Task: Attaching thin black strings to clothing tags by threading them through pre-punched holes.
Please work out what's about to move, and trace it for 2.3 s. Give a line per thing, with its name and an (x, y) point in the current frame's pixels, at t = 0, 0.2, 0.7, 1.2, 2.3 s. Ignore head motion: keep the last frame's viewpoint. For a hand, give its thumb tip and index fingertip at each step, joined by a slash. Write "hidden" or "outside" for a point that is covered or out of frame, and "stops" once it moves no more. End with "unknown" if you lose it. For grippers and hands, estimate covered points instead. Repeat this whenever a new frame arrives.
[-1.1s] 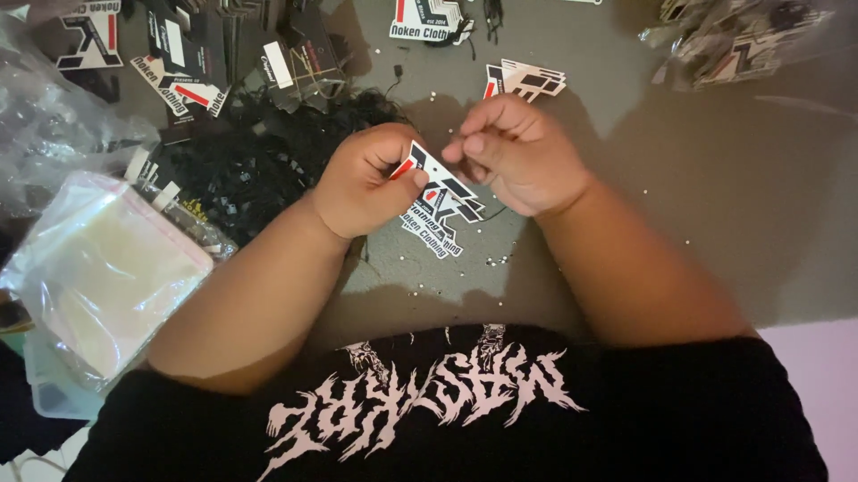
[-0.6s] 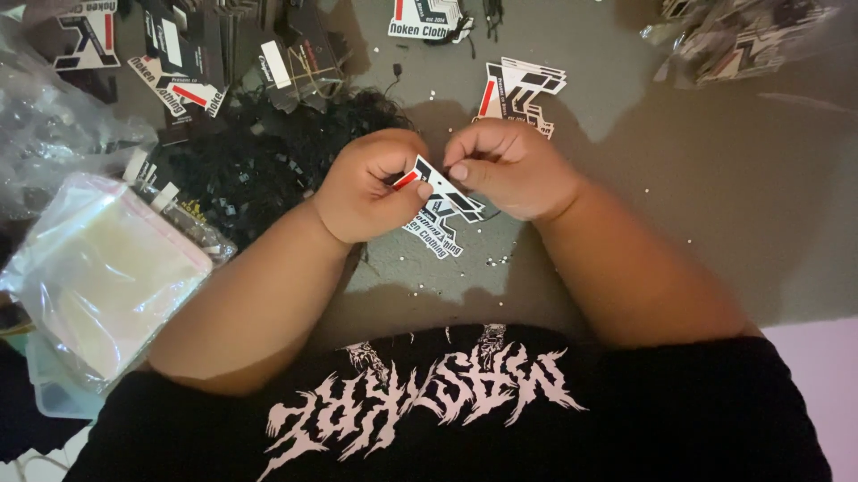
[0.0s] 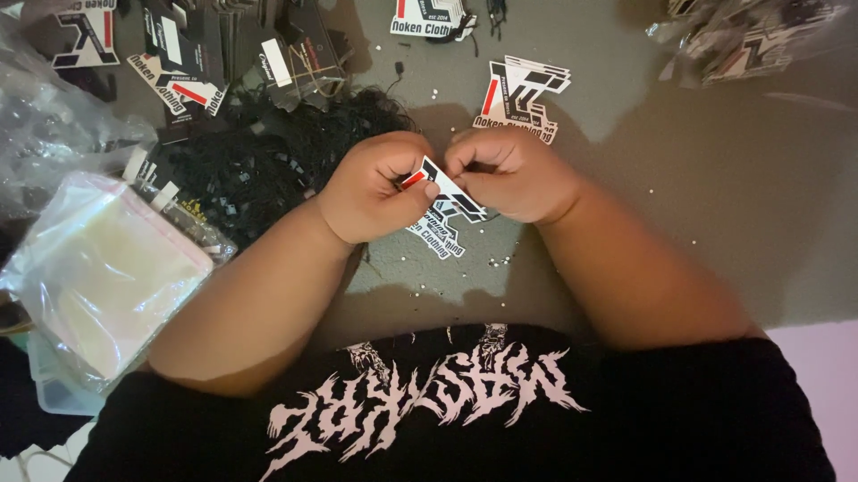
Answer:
white Noken Clothing tag with black and red logo: (440, 195) (442, 196) (447, 199) (444, 169) (441, 185)
thin black string: (492, 216) (492, 216) (491, 216) hidden (518, 157)
left hand: (437, 183)/(423, 194) (436, 183)/(427, 196) (440, 189)/(425, 201) (433, 162)/(420, 178) (426, 176)/(450, 149)
right hand: (450, 184)/(453, 185) (450, 184)/(453, 187) (451, 185)/(447, 185) (433, 175)/(442, 160) (614, 47)/(608, 63)

